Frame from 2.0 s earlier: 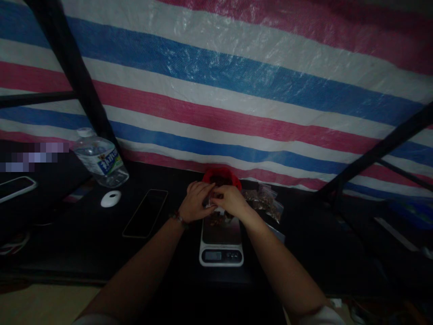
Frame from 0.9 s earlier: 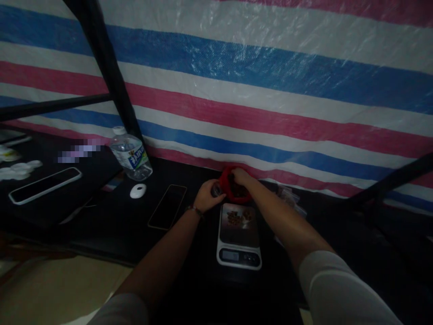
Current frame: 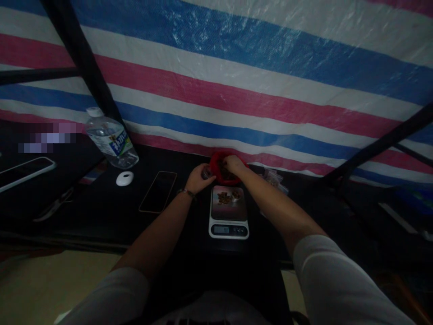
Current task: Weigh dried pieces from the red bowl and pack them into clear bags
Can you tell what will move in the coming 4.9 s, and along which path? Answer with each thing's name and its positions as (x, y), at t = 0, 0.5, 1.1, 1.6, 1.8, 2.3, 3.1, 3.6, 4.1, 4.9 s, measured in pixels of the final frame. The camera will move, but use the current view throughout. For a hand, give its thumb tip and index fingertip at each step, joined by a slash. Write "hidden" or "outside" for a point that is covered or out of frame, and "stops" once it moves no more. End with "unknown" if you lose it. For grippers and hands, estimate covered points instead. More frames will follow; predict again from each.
small clear zip bag: (206, 172) (206, 173) (207, 173) (211, 175) (212, 177) (216, 176) (215, 175) (215, 175) (214, 181) (214, 176)
left hand: (215, 177)/(211, 167) (215, 177)/(211, 168) (215, 178)/(212, 168) (219, 183)/(216, 168) (220, 184)/(217, 169) (222, 181)/(221, 176) (222, 179)/(221, 176) (222, 180)/(221, 177) (222, 185)/(222, 182) (222, 182)/(219, 171)
right hand: (226, 165)/(223, 164) (232, 188)/(226, 184) (229, 182)/(227, 185) unknown

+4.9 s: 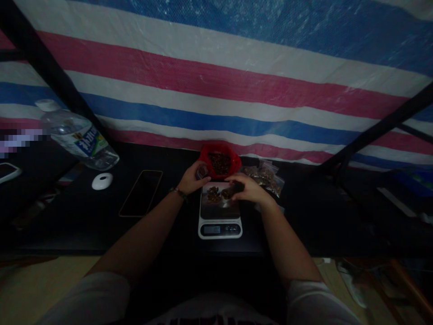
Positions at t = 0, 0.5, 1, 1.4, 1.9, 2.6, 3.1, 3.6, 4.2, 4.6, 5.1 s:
small clear zip bag: (202, 172) (202, 172) (213, 182) (214, 184) (212, 182) (195, 170) (198, 171) (199, 173) (200, 178) (201, 177) (197, 174)
small clear plastic cup: (228, 193) (230, 188) (228, 180) (227, 183) (226, 182) (247, 177) (245, 182) stops
handful of brown dried pieces: (214, 195) (214, 195) (214, 195) (214, 195) (214, 195) (214, 195) (211, 191) (215, 191) (215, 188) (207, 173) (200, 171)
left hand: (210, 179)/(208, 166) (212, 177)/(208, 166) (220, 188)/(218, 175) (220, 190)/(218, 179) (218, 187)/(216, 176) (205, 171)/(199, 163) (208, 174)/(204, 166) (209, 177)/(206, 169) (208, 185)/(209, 176) (209, 185)/(208, 175) (205, 179)/(205, 167)
right hand: (229, 199)/(225, 181) (226, 199)/(224, 187) (221, 187)/(224, 169) (221, 188)/(217, 178) (226, 186)/(221, 169) (243, 182)/(238, 171) (207, 202)/(205, 193) (216, 195)/(212, 196) (216, 191)/(210, 194) (206, 175)/(202, 176) (199, 174)/(194, 172)

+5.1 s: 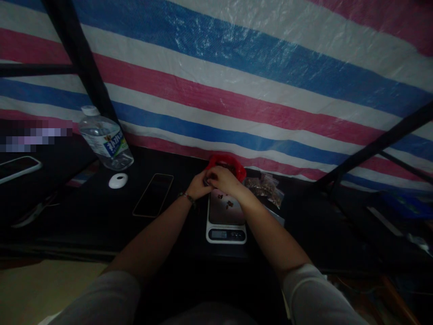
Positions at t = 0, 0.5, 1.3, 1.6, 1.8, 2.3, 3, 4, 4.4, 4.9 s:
small clear zip bag: (207, 181) (201, 174) (210, 183) (211, 180) (210, 178) (209, 179) (212, 185) (211, 182) (218, 190) (213, 183)
left hand: (213, 186)/(214, 175) (208, 174)/(206, 169) (217, 188)/(218, 178) (218, 184)/(217, 177) (217, 182)/(216, 176) (217, 182)/(216, 176) (218, 190)/(220, 181) (219, 187)/(219, 177) (224, 195)/(225, 187) (221, 188)/(221, 179)
right hand: (210, 180)/(206, 178) (185, 234)/(185, 227) (216, 182)/(214, 179) (226, 188)/(223, 186) (220, 196)/(217, 194) (224, 196)/(220, 196) (216, 185)/(213, 183) (228, 204)/(222, 205) (227, 189)/(225, 188) (234, 182)/(227, 181)

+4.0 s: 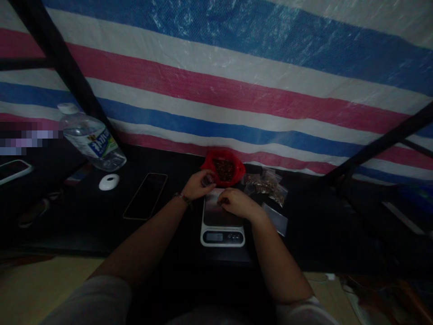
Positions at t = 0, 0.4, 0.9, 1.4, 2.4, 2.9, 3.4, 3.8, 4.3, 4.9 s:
small clear zip bag: (206, 181) (214, 189) (208, 182) (205, 177) (205, 178) (206, 178) (218, 181) (222, 181) (223, 186) (219, 187)
left hand: (215, 186)/(215, 176) (220, 195)/(222, 185) (216, 187)/(217, 178) (213, 180)/(212, 174) (213, 181)/(211, 173) (214, 183)/(212, 173) (214, 186)/(216, 177) (219, 188)/(220, 173) (221, 191)/(223, 187) (214, 180)/(214, 179)
right hand: (224, 204)/(218, 205) (223, 188)/(220, 187) (230, 181)/(223, 179) (224, 186)/(222, 190) (225, 184)/(220, 185) (210, 175)/(204, 175) (231, 175)/(227, 175) (231, 178)/(228, 178) (230, 181)/(229, 181) (226, 182)/(227, 183)

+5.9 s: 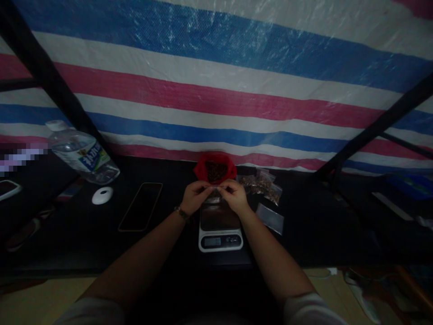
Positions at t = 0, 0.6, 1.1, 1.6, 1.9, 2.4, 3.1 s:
small clear zip bag: (214, 195) (214, 197) (215, 188) (283, 185) (289, 189) (292, 197) hidden
handful of brown dried pieces: (214, 198) (214, 200) (215, 189) (281, 189) (287, 194) (292, 200) hidden
left hand: (213, 188)/(213, 189) (212, 189)/(212, 189) (207, 184)/(207, 185) (203, 180)/(202, 173) (202, 179)/(202, 174) stops
right hand: (218, 188)/(218, 190) (216, 189)/(216, 192) (214, 192)/(215, 184) (281, 182)/(285, 176) (288, 186)/(288, 184) (298, 190)/(295, 191) (278, 201)/(281, 189)

